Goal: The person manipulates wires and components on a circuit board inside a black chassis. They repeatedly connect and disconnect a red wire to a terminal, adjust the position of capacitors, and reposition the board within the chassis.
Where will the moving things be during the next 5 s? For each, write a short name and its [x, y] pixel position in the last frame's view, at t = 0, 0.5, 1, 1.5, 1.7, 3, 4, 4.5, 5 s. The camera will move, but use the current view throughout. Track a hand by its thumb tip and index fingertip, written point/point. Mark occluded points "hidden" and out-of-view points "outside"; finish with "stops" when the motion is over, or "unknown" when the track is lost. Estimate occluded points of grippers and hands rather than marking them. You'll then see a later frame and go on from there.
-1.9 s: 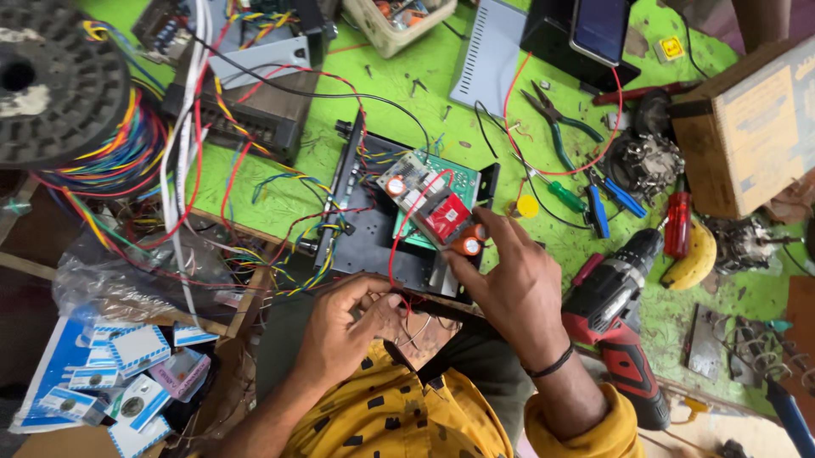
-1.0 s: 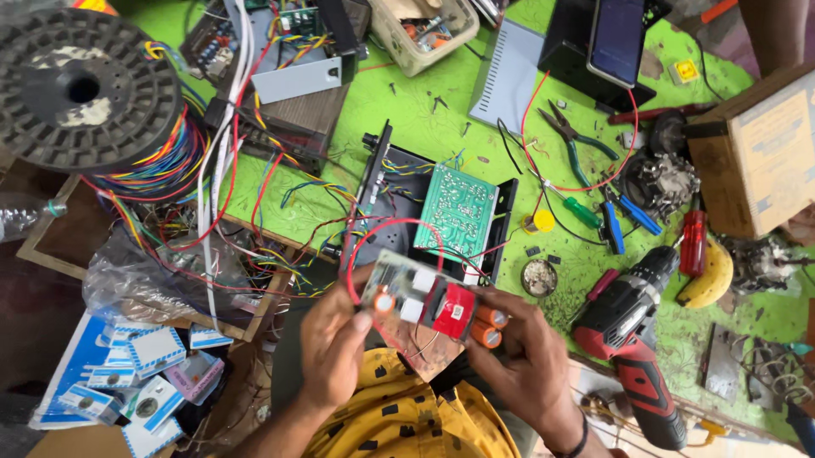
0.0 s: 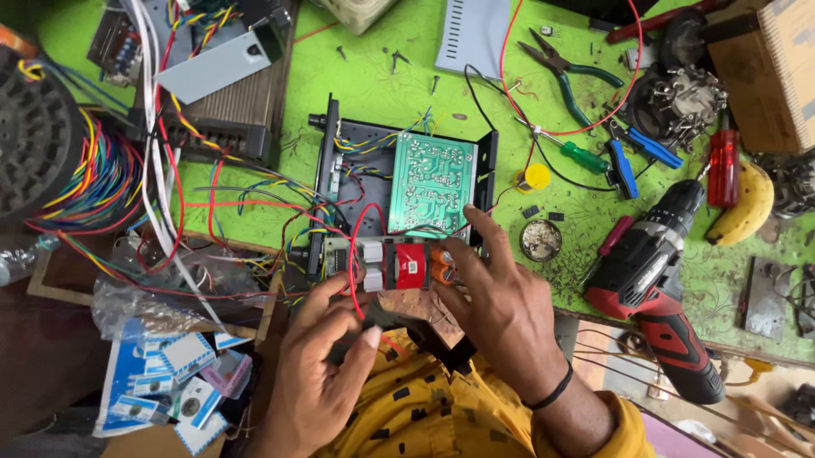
amplifier board with red heatsink and attached wires: [397, 266] [425, 302] [418, 290] [407, 272] [410, 275] [394, 266] [397, 262] [404, 260] [400, 250]
small black spacer piece: hidden [387, 343] [380, 344] hidden hidden [364, 308] [363, 317] [348, 300] [350, 298]
left hand: [373, 332]/[362, 335] [388, 358]/[397, 337] [380, 356]/[392, 336] [382, 328]/[380, 308] [384, 331]/[383, 311] [367, 315]/[368, 306] [363, 328]/[367, 340] [347, 313]/[364, 291] [350, 309]/[371, 289]
right hand: [438, 288]/[453, 243] [468, 320]/[475, 266] [469, 320]/[475, 278] [452, 307]/[457, 262] [455, 315]/[460, 262] [435, 300]/[436, 251] [427, 294]/[444, 250] [437, 297]/[454, 253] [434, 283]/[447, 235]

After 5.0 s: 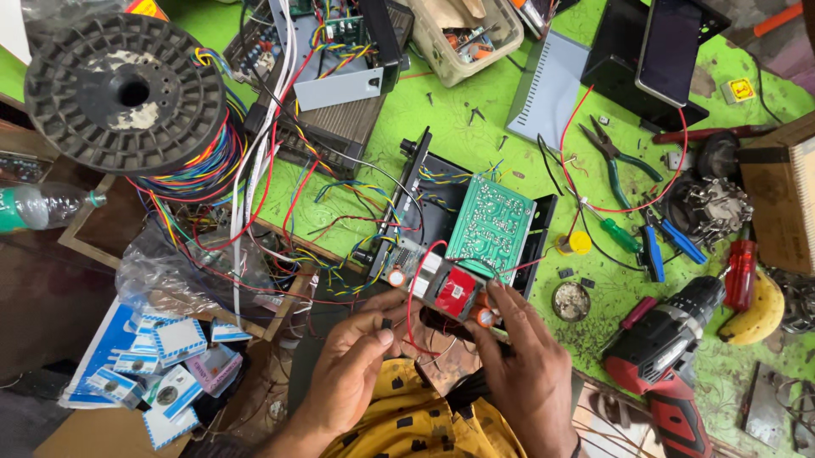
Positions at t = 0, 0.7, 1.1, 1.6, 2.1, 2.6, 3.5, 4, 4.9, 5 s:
small black spacer piece: [386, 323] [388, 326] [382, 325] [374, 324] [372, 325] [393, 335] [386, 344] [395, 344] [383, 335] [383, 334]
left hand: [384, 334]/[406, 319] [389, 334]/[389, 355] [380, 336]/[385, 355] [373, 333]/[374, 351] [369, 333]/[376, 349] [398, 343]/[404, 362] [392, 343]/[397, 354] [401, 343]/[408, 356] [389, 336]/[395, 349] [390, 335]/[398, 346]
right hand: [472, 326]/[494, 283] [470, 321]/[491, 275] [469, 330]/[493, 290] [467, 323]/[486, 281] [468, 321]/[484, 279] [468, 321]/[478, 284] [475, 324]/[485, 301] [474, 327]/[487, 300] [487, 330]/[487, 288] [487, 330]/[487, 289]

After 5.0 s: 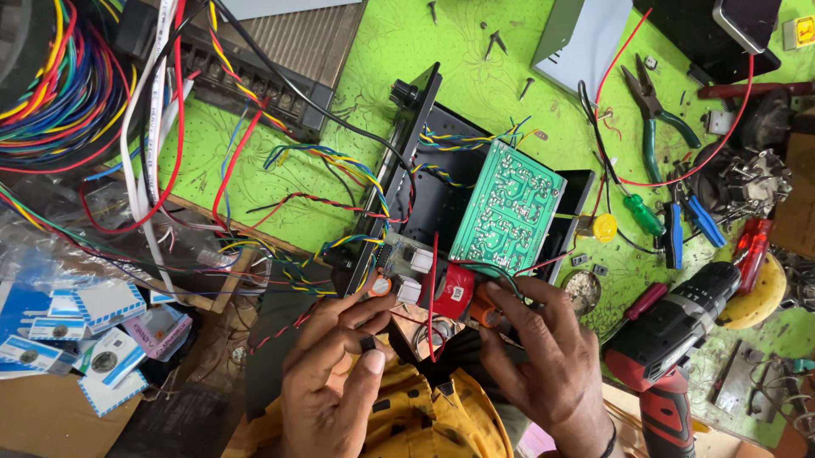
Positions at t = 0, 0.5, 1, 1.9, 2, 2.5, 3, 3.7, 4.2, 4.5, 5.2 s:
small black spacer piece: [367, 343] [367, 343] [364, 344] [360, 343] [357, 341] [356, 334] [359, 330] [358, 326] [356, 327] [355, 328] [375, 359]
left hand: [376, 347]/[385, 357] [376, 344]/[383, 355] [374, 345]/[381, 360] [370, 349]/[383, 363] [370, 347]/[385, 363] [367, 342]/[385, 352] [371, 340]/[385, 349] [365, 328]/[359, 354] [366, 330]/[369, 353] [367, 333]/[373, 350] [380, 368]/[378, 362]
right hand: [489, 331]/[495, 288] [479, 340]/[494, 291] [483, 333]/[501, 292] [484, 325]/[503, 313] [486, 322]/[502, 309] [482, 322]/[491, 302] [475, 325]/[479, 300] [472, 320]/[489, 300] [470, 323]/[486, 299] [471, 324]/[489, 295] [501, 376]/[513, 363]

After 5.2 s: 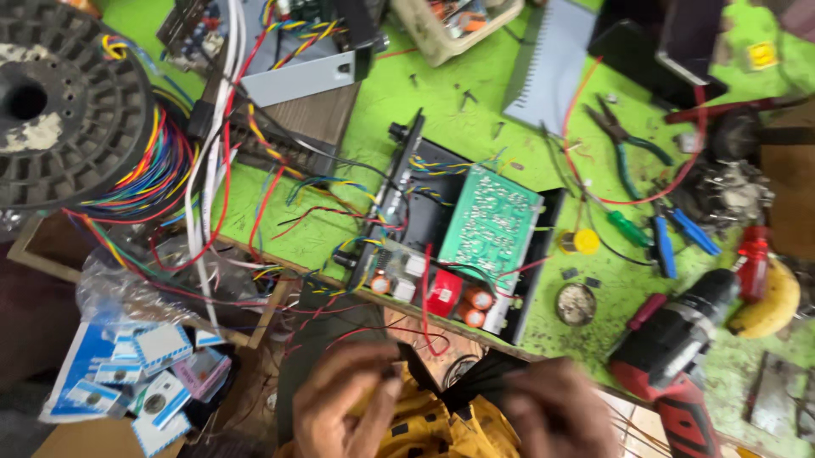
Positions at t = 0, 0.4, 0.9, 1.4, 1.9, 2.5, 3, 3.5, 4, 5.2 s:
amplifier board with red heatsink and attached wires: [434, 289] [434, 289] [434, 289] [434, 289] [428, 269] [428, 266] [432, 273] [436, 280] [441, 270] [444, 272]
black chassis with green circuit board: [458, 235] [458, 235] [458, 235] [458, 235] [464, 231] [467, 227] [469, 229] [470, 232] [477, 228] [468, 226]
small black spacer piece: [388, 371] hidden hidden hidden [613, 269] stops
left hand: [392, 380]/[391, 374] [471, 444]/[471, 421] [417, 419]/[422, 396] [331, 284]/[323, 264] [399, 232]/[371, 212] [412, 214]/[385, 212] [415, 218]/[398, 196] [412, 226]/[400, 204] [419, 214]/[405, 182] [409, 230]/[389, 185]
right hand: [507, 386]/[517, 372] [525, 404]/[523, 400] [612, 272]/[609, 270] [526, 310]/[542, 286] [389, 292]/[412, 237] [406, 289]/[417, 231] [409, 292]/[412, 237] [412, 300]/[417, 245] [403, 294]/[416, 240] [450, 297]/[468, 260]

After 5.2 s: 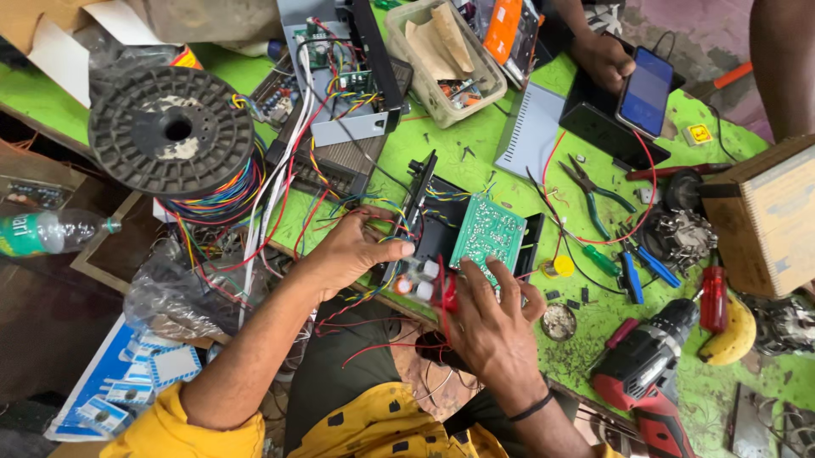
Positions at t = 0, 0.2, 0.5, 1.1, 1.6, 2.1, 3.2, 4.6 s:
amplifier board with red heatsink and attached wires: [441, 288] [439, 303] [446, 297] [440, 306] [465, 304] [447, 294] [444, 291] [441, 289]
right hand: [445, 310]/[461, 277] [443, 327]/[461, 295] [445, 322]/[468, 293] [436, 337]/[461, 281] [455, 336]/[485, 282] [442, 324]/[466, 279] [441, 322]/[460, 284] [431, 326]/[454, 274]

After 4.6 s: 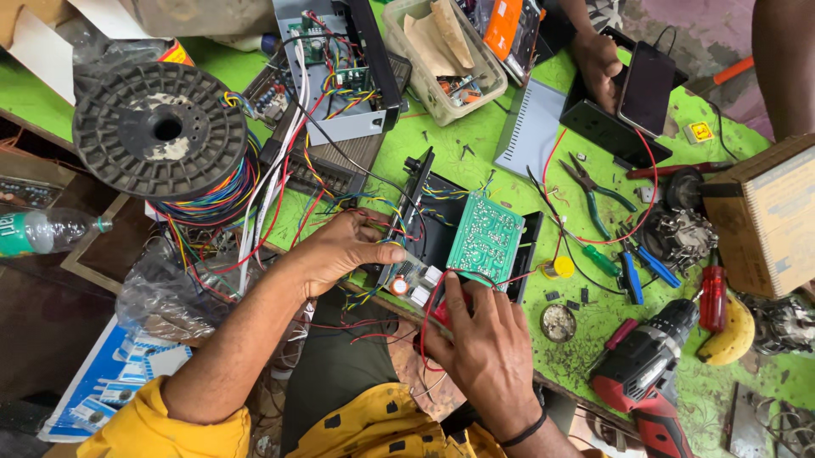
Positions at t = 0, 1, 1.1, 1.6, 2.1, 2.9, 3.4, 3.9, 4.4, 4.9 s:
left hand: [408, 254]/[401, 222] [399, 253]/[392, 221] [399, 252]/[391, 222] [393, 256]/[388, 228] [389, 257]/[379, 226] [396, 259]/[388, 229] [396, 260]/[386, 227] [402, 261]/[396, 228] [408, 256]/[398, 225] [414, 250]/[410, 225]
right hand: [427, 329]/[451, 276] [449, 321]/[445, 277] [466, 323]/[456, 278] [478, 314]/[461, 277] [487, 324]/[461, 276] [499, 307]/[542, 268] [470, 319]/[479, 301] [510, 318]/[481, 299] [498, 320]/[487, 286] [496, 330]/[492, 313]

